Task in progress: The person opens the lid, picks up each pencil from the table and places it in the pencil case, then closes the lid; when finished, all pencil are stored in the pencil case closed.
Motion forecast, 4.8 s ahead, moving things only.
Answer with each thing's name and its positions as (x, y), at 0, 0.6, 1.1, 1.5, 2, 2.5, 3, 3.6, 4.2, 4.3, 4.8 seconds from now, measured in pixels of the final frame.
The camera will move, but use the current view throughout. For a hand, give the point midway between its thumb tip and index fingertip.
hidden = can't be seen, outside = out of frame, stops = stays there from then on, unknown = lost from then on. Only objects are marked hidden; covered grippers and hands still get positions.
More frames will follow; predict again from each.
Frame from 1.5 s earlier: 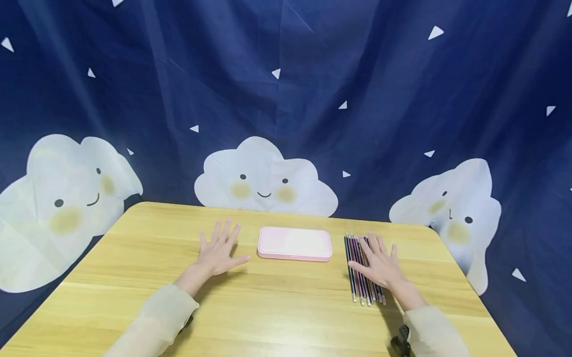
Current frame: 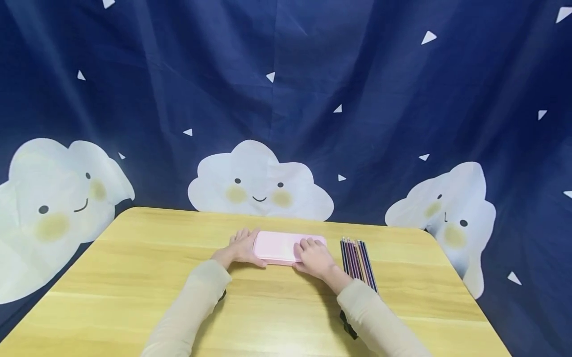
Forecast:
right hand: (294, 257) (290, 256) (292, 253) (294, 253) (300, 241) (320, 231) (325, 224) (319, 236) (318, 242) stops

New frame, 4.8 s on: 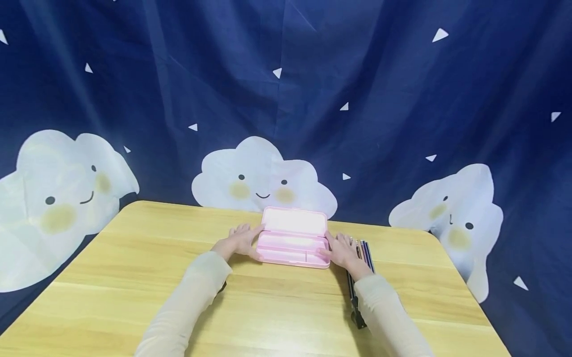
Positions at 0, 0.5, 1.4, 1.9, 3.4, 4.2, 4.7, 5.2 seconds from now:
dark blue striped pencil: (371, 262) (371, 262) hidden hidden (378, 275) (374, 261) (355, 249) (335, 243)
right hand: (320, 241) (320, 240) (345, 243) (361, 253) (374, 271) (372, 258) (353, 252) (332, 245)

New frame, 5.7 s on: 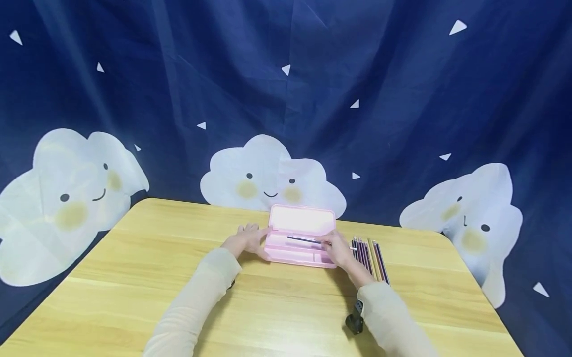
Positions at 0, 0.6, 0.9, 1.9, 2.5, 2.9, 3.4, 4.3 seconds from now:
dark blue striped pencil: (321, 242) (303, 245) (301, 246) hidden hidden hidden hidden hidden
right hand: (318, 244) (302, 246) (300, 247) (306, 244) (339, 246) (359, 252) (378, 262) (391, 270)

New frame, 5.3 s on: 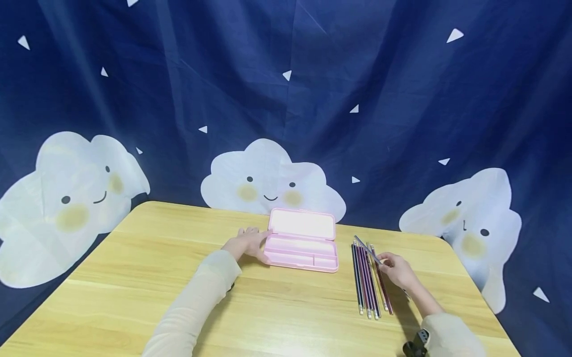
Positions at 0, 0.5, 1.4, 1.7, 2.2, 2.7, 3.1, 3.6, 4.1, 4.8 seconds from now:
dark blue striped pencil: (380, 262) (362, 255) (330, 247) (318, 246) (308, 248) (303, 248) (300, 250) stops
right hand: (378, 265) (360, 256) (326, 249) (316, 249) (307, 249) (301, 249) (299, 250) (300, 250) (309, 247) (336, 249)

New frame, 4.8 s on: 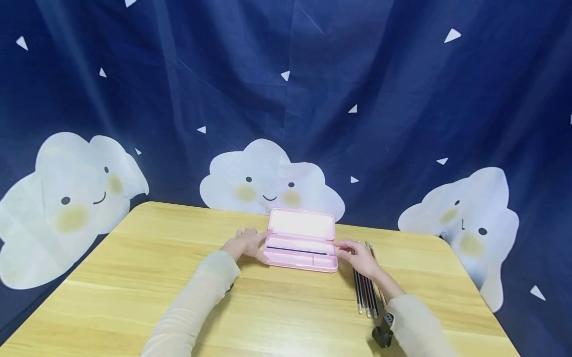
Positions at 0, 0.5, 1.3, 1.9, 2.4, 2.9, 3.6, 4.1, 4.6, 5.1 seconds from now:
red striped pencil: (379, 274) (379, 274) (383, 278) (388, 276) (386, 266) (366, 260) (339, 251) (320, 246) (307, 247) (302, 246)
right hand: (335, 249) (361, 258) (381, 275) (388, 276) (383, 266) (364, 260) (335, 252) (316, 249) (304, 249) (300, 248)

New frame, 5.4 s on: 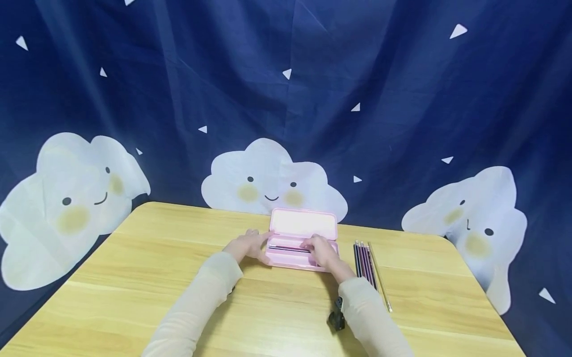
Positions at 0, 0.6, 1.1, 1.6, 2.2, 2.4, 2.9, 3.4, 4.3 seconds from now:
right hand: (303, 249) (303, 247) (316, 246) (330, 250) (353, 254) (362, 255) (378, 266) (382, 273) (386, 271)

